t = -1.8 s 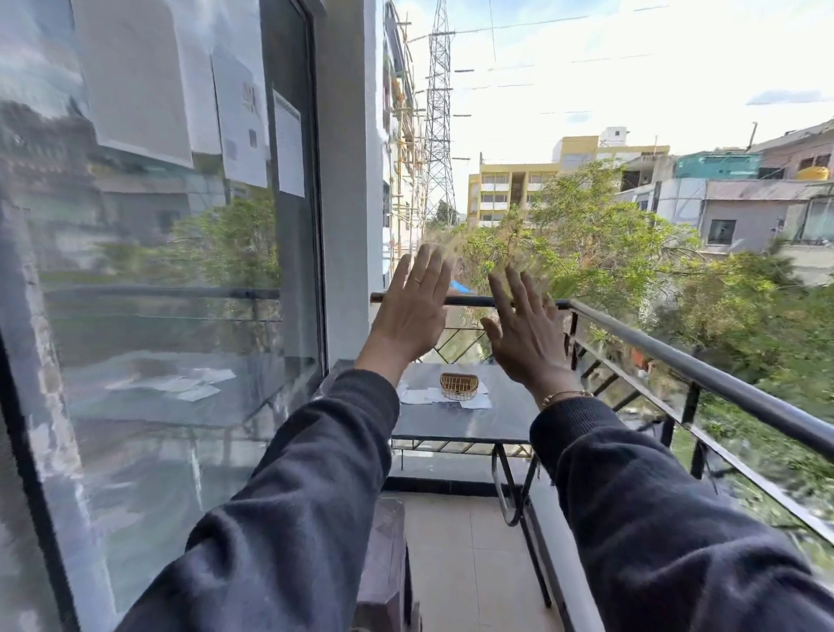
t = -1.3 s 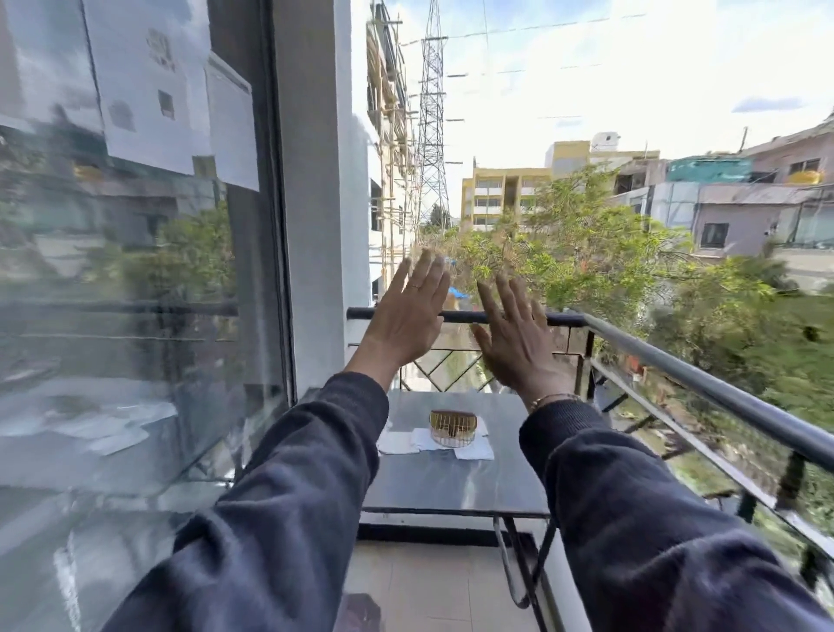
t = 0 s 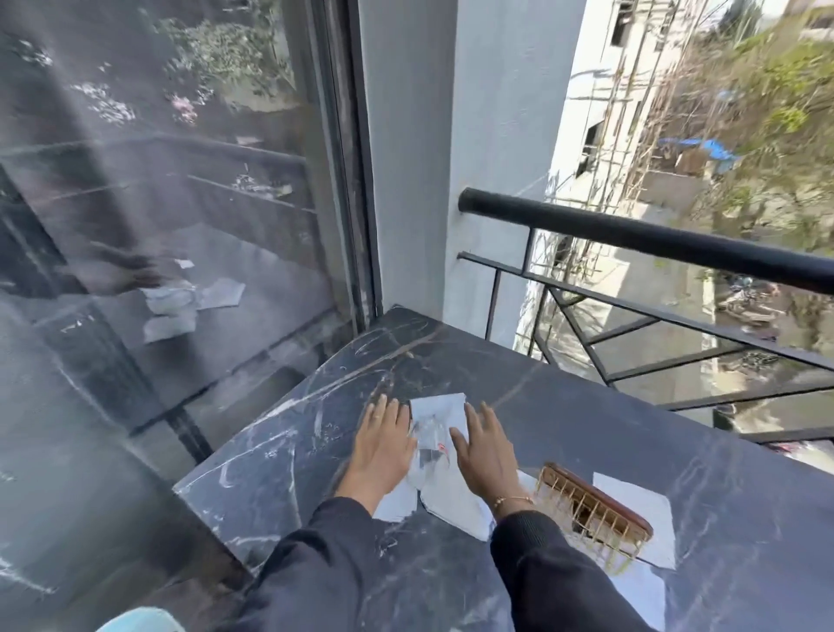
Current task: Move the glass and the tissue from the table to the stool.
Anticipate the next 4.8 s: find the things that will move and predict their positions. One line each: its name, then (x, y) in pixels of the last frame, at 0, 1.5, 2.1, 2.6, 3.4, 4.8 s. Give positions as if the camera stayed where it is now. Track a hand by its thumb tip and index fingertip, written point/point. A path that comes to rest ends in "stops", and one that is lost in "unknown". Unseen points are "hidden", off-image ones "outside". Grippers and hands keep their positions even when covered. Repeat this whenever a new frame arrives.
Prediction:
clear drinking glass: (433, 438) (292, 575) outside outside hidden hidden
white paper tissue: (439, 408) (439, 408) (439, 408) (439, 408) (439, 408) (391, 417)
left hand: (414, 427)/(402, 397) (254, 571)/(268, 577) outside outside (306, 522)/(315, 530) (378, 449)/(391, 459)
right hand: (452, 426)/(466, 400) (314, 547)/(312, 578) outside outside (356, 504)/(357, 483) (390, 422)/(413, 425)

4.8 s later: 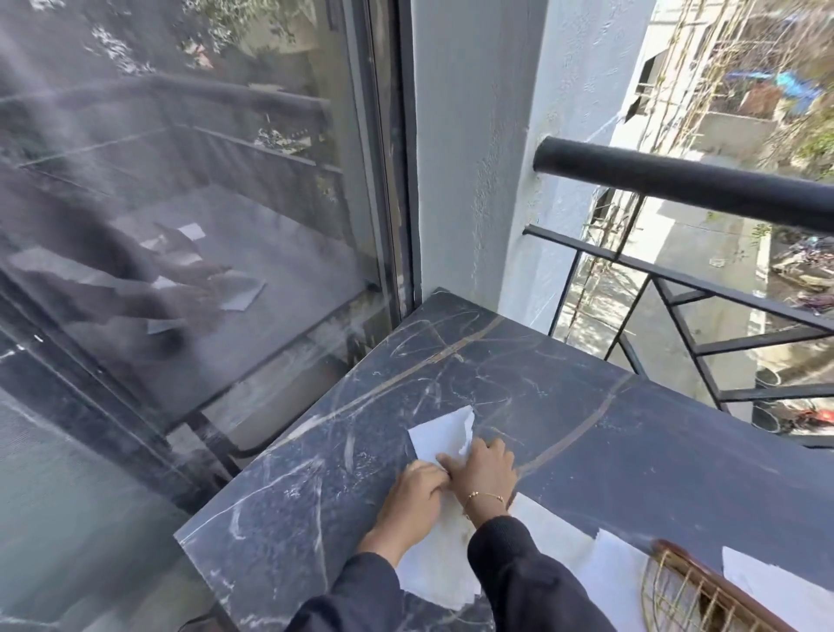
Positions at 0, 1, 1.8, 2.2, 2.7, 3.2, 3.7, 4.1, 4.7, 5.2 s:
white paper tissue: (442, 437) (360, 470) (373, 454) (381, 486) (397, 490) (458, 498) (565, 550) (644, 557) (647, 594) (653, 585)
white paper tissue: (440, 563) (424, 543) (390, 520) hidden hidden hidden hidden hidden hidden hidden
white paper tissue: (553, 534) (553, 534) (553, 534) (523, 510) (468, 474) (473, 488) hidden hidden hidden hidden
white paper tissue: (782, 586) (782, 586) (782, 586) (782, 586) (782, 586) (782, 586) (782, 586) (782, 586) (775, 582) (833, 611)
left hand: (430, 485)/(445, 496) (346, 487)/(350, 450) (372, 463)/(383, 478) (378, 489)/(372, 480) (386, 489)/(383, 474) (429, 499)/(440, 483) (534, 531)/(551, 533) (618, 539)/(624, 524) (644, 575)/(628, 546) (644, 571)/(630, 541)
right hand: (443, 449)/(470, 449) (459, 507)/(453, 491) (407, 464)/(410, 473) (487, 551)/(505, 525) (505, 477)/(494, 477) (510, 524)/(506, 510) (700, 614)/(693, 615) outside (796, 613)/(831, 614) outside

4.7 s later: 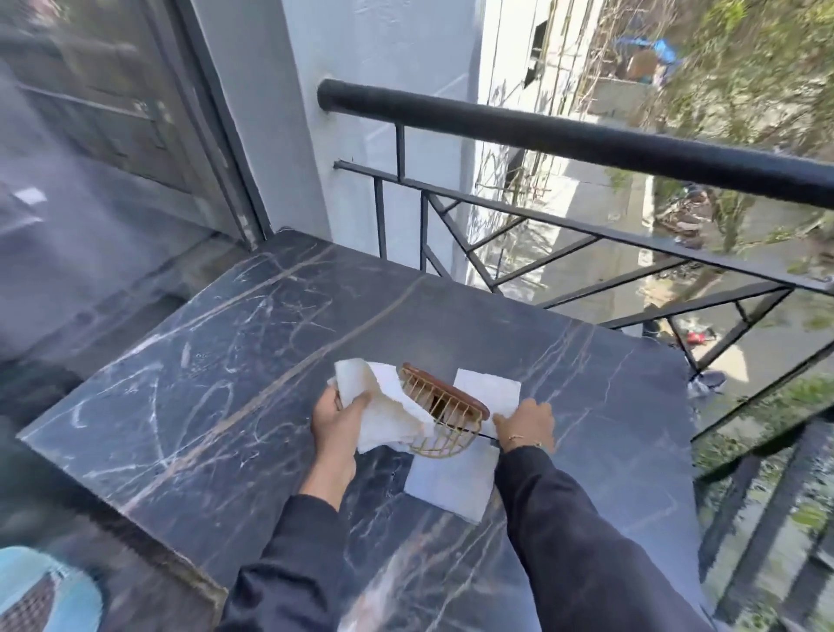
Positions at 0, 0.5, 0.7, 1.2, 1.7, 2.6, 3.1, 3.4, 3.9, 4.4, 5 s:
white paper tissue: (378, 409) (379, 406) (377, 400) (315, 406) (314, 378) (302, 405) (289, 413) (250, 381) (188, 389) (188, 389) (170, 405)
white paper tissue: (489, 397) (507, 401) (539, 355) (353, 342) hidden hidden hidden hidden hidden hidden hidden
white paper tissue: (452, 480) (452, 480) (452, 480) (452, 480) (452, 480) (463, 491) (346, 367) hidden hidden hidden hidden
white paper tissue: (387, 382) (387, 382) (387, 382) (387, 382) (387, 382) (387, 382) (387, 382) (387, 382) (378, 406) (331, 395) hidden
left hand: (368, 394)/(360, 378) (366, 390)/(361, 374) (370, 387)/(356, 364) (324, 351)/(344, 358) (328, 371)/(337, 357) (323, 385)/(343, 376) (331, 362)/(342, 379) (290, 366)/(290, 367) (223, 371)/(208, 355) (214, 385)/(231, 360) (213, 358)/(227, 361)
right hand: (496, 413)/(524, 411) (531, 413)/(538, 409) (537, 366)/(556, 349) (389, 364)/(373, 334) (445, 412)/(444, 407) (496, 492)/(499, 503) (372, 376)/(377, 373) (316, 383)/(338, 367) (366, 431)/(367, 416) (338, 376)/(334, 396) (269, 356)/(275, 369)

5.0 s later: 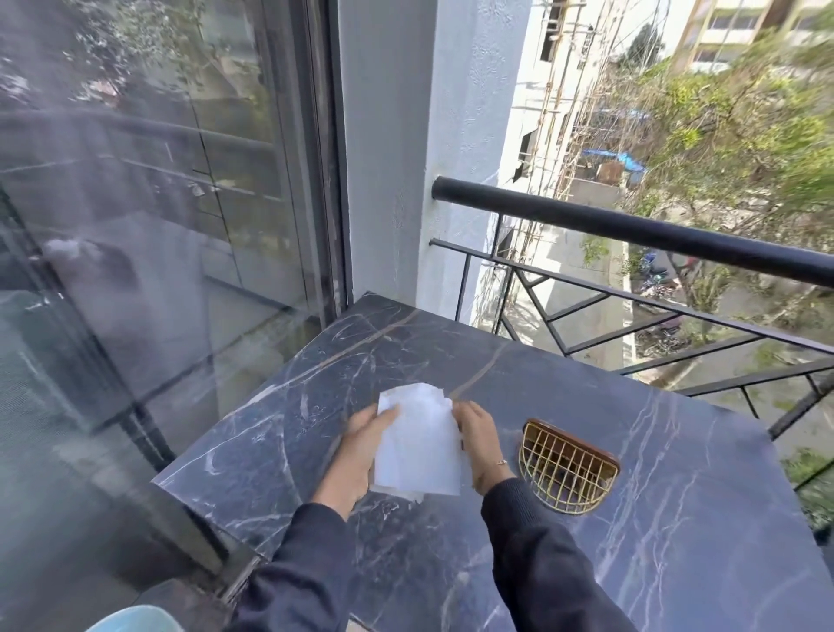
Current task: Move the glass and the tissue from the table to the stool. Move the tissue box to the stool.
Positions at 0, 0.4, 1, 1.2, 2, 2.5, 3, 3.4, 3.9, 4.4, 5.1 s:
white paper tissue: (418, 442) (433, 460) (433, 564) outside outside outside outside stops
gold wire tissue holder with wooden base: (568, 466) (568, 466) (568, 466) (568, 466) (568, 466) (568, 466) (568, 466) (568, 466) (563, 468) (486, 512) outside
left hand: (398, 406)/(406, 409) (409, 443)/(400, 408) (388, 565)/(376, 514) outside/(307, 601) outside outside outside (482, 472)/(484, 460) (515, 442)/(522, 416) (431, 507)/(438, 506) outside
right hand: (447, 406)/(453, 418) (437, 466)/(445, 436) (445, 551)/(446, 481) (383, 619)/(373, 538) outside outside outside (563, 499)/(553, 479) (608, 474)/(602, 465) (531, 513)/(531, 520) outside

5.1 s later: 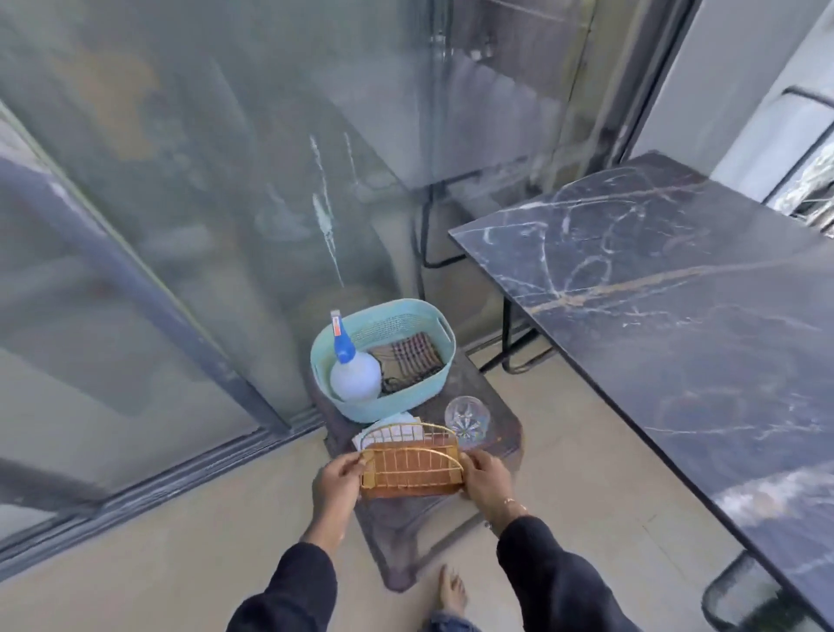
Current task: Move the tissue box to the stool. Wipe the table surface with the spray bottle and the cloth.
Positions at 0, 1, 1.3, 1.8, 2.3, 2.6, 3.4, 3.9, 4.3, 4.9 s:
gold wire tissue holder with wooden base: (410, 464) (393, 451) (393, 451) (393, 451) (393, 451) (393, 451) hidden hidden hidden hidden
spray bottle with blue nozzle: (353, 369) (353, 369) (356, 367) (359, 362) (390, 329) (517, 318) outside outside outside outside
brown checked cloth: (407, 361) (407, 361) (397, 363) (399, 368) (450, 296) (611, 276) outside outside outside outside
left hand: (362, 462)/(368, 458) (344, 374)/(320, 344) (362, 355)/(342, 326) (370, 340)/(354, 322) (414, 271)/(409, 265) (584, 237)/(582, 244) outside outside outside outside
right hand: (458, 455)/(451, 469) (403, 323)/(401, 332) (404, 353)/(395, 339) (407, 346)/(402, 339) (460, 287)/(466, 287) (631, 270)/(632, 277) outside outside outside outside

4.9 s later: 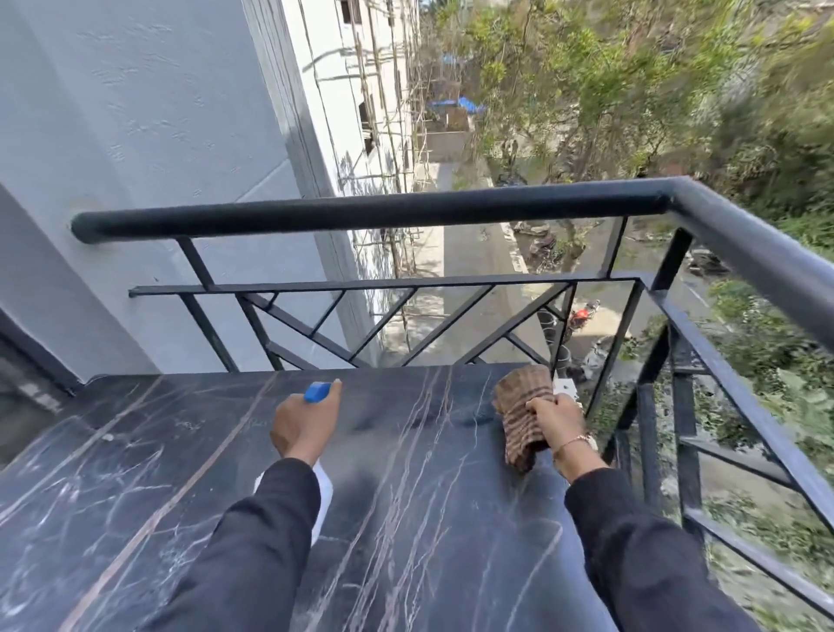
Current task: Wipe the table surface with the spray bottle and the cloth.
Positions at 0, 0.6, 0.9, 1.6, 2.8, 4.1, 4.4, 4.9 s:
spray bottle with blue nozzle: (313, 477) (345, 429) (336, 429) (336, 428) (328, 435) (331, 436) (333, 437) (338, 434)
brown checked cloth: (523, 413) (520, 401) (508, 369) (408, 382) (401, 396) (528, 419) (478, 401) (414, 411)
left hand: (333, 378)/(323, 411) (355, 343)/(353, 370) (342, 345)/(345, 362) (338, 341)/(341, 359) (332, 346)/(332, 369) (347, 347)/(340, 365) (348, 346)/(339, 365) (354, 345)/(346, 363)
right hand: (532, 405)/(533, 406) (517, 427)/(544, 393) (503, 387)/(528, 358) (420, 396)/(412, 363) (408, 414)/(407, 380) (525, 447)/(548, 412) (472, 422)/(496, 390) (426, 430)/(425, 393)

